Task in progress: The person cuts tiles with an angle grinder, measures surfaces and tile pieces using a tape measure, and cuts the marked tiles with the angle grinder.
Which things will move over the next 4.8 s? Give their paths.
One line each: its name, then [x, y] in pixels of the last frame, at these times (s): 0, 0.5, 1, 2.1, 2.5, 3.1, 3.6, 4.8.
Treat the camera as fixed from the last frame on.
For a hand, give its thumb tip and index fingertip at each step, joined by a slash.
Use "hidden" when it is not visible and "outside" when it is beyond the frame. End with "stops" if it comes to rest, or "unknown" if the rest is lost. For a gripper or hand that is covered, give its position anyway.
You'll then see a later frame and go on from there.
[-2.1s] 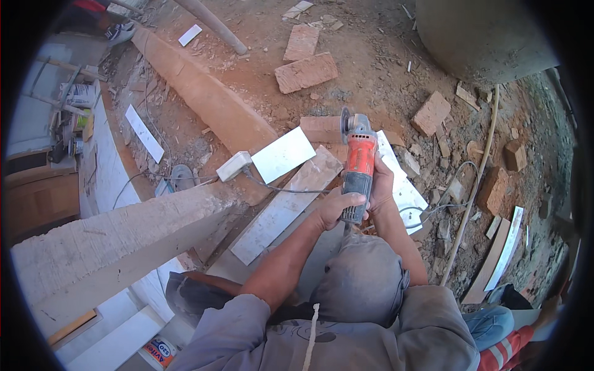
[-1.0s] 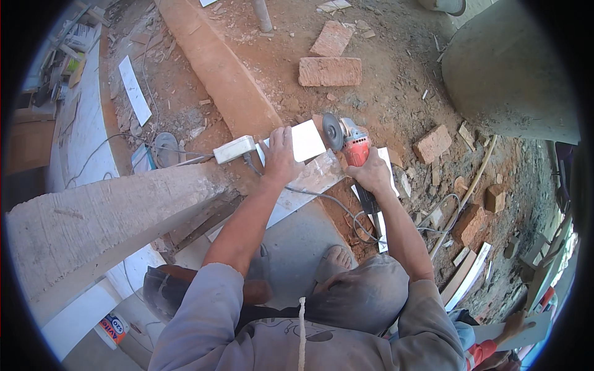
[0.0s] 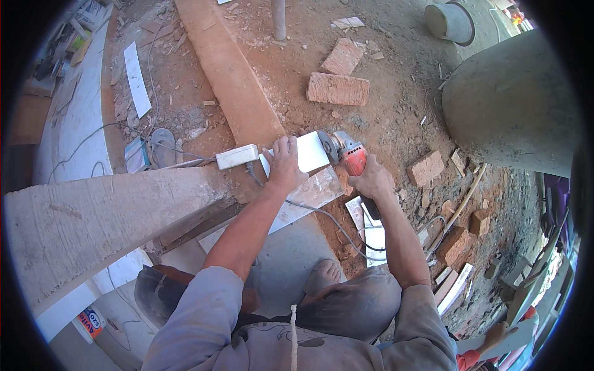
red and black angle grinder: [355, 162] [352, 157] [353, 158] [352, 156] [351, 156] [351, 160] [356, 169] [403, 236]
right hand: [353, 180]/[369, 159] [351, 175]/[366, 151] [352, 175]/[366, 151] [350, 174]/[364, 149] [349, 173]/[363, 150] [350, 178]/[365, 155] [356, 187]/[371, 164] [399, 238]/[404, 228]

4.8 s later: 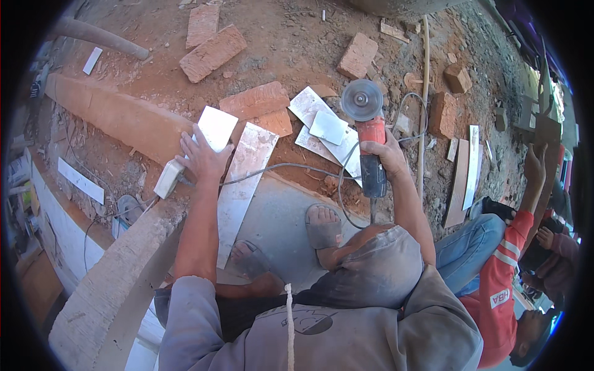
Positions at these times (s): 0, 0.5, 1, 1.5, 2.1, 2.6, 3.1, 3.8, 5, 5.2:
red and black angle grinder: [370, 139] [360, 130] [342, 127] [348, 131] [344, 102] [334, 78] stops
white rectangular tile: [212, 133] [216, 138] [222, 156] [229, 151] [213, 169] [217, 178] [236, 172] [243, 149] [247, 144] [247, 141]
small white square tile piece: [328, 127] [328, 127] [328, 127] [328, 127] [328, 127] [328, 127] [328, 127] [320, 128] [251, 129] [251, 127]
left hand: [229, 148]/[193, 125] [219, 137]/[203, 133] [187, 158]/[225, 131] [204, 150]/[233, 125] [190, 170]/[213, 152] [195, 179]/[219, 162] [217, 170]/[238, 159] [212, 146]/[248, 129] [230, 138]/[256, 127] [229, 137]/[255, 123]
right hand: [364, 144]/[369, 130] [358, 131]/[351, 132] [341, 122]/[329, 130] [349, 130]/[339, 134] [338, 108]/[336, 104] [333, 89]/[335, 82] [336, 88]/[341, 83] [317, 143]/[322, 113] [253, 152]/[268, 108] [254, 153]/[267, 108]

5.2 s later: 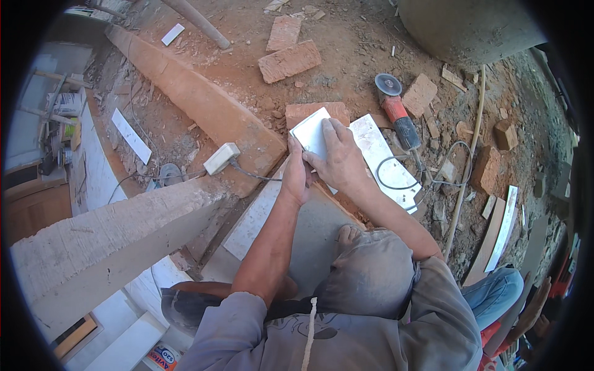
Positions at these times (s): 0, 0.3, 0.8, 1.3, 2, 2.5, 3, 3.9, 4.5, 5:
white rectangular tile: [304, 146] [302, 143] [305, 147] [322, 160] [313, 172] [335, 158] [324, 182] [349, 182] [349, 171] [326, 174]
small white square tile piece: [313, 132] [309, 133] [317, 142] [367, 142] [368, 150] stops
left hand: [290, 137]/[315, 132] [291, 138]/[314, 137] [294, 142]/[307, 143] [298, 142]/[307, 148] [291, 155]/[299, 164] [288, 145]/[286, 143] [302, 168]/[289, 157] [332, 165]/[333, 160] [311, 147]/[331, 148] [297, 148]/[307, 150]
right hand: [309, 157]/[330, 120] [306, 158]/[325, 121] [305, 168]/[325, 138] [350, 151]/[369, 141] [349, 158]/[350, 155] [334, 151]/[332, 147] [329, 181]/[327, 173] [434, 223]/[439, 222] [379, 186]/[375, 186] [433, 209]/[437, 205]

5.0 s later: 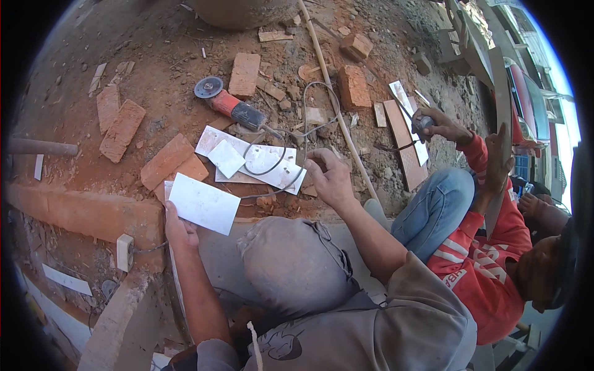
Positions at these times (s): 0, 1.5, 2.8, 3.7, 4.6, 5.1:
white rectangular tile: [203, 203] [186, 264] hidden hidden hidden hidden
tape measure: [423, 125] [292, 133] hidden hidden hidden hidden
left hand: [166, 201]/[178, 194] [130, 302]/[162, 274] unknown
right hand: [309, 163]/[312, 156] [276, 128]/[316, 98] unknown

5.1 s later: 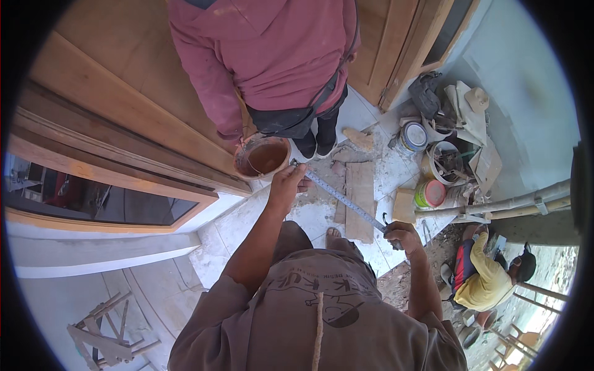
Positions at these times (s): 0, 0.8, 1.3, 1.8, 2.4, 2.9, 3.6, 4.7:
tape measure: [395, 237] [318, 78] [299, 27] [257, 5] [208, 9] [182, 17] [166, 13] [133, 31]
left hand: [303, 167]/[310, 172] [278, 63]/[284, 70] [260, 29]/[262, 33] [226, 16]/[229, 18] [187, 22]/[189, 25] [166, 29]/[167, 32] [149, 29]/[150, 30] [126, 40]/[127, 42]
right hand: [389, 236]/[385, 236] [317, 81]/[315, 84] [294, 32]/[294, 33] [257, 9]/[256, 10] [207, 11]/[207, 12] [181, 18]/[181, 19] [164, 14]/[166, 14] [131, 32]/[133, 32]

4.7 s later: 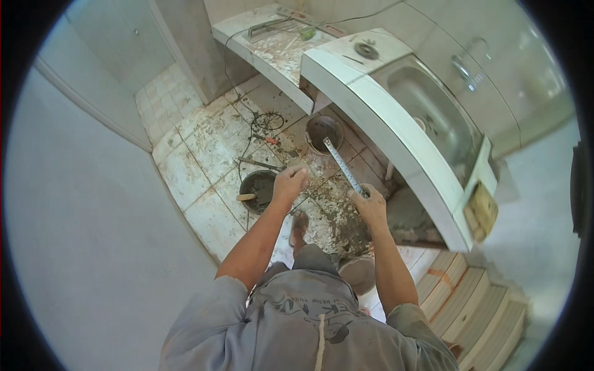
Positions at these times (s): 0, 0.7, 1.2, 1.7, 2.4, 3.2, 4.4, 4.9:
tape measure: [364, 193] [338, 127] [336, 122] [334, 120] [332, 118] [337, 120] stops
left hand: [305, 170]/[305, 169] [308, 97]/[313, 100] [310, 91]/[315, 94] [305, 89]/[307, 89] stops
right hand: [352, 192]/[361, 186] [335, 129]/[342, 126] [333, 123]/[340, 121] [333, 123]/[341, 120] [329, 118]/[338, 118] [337, 122]/[349, 119] stops

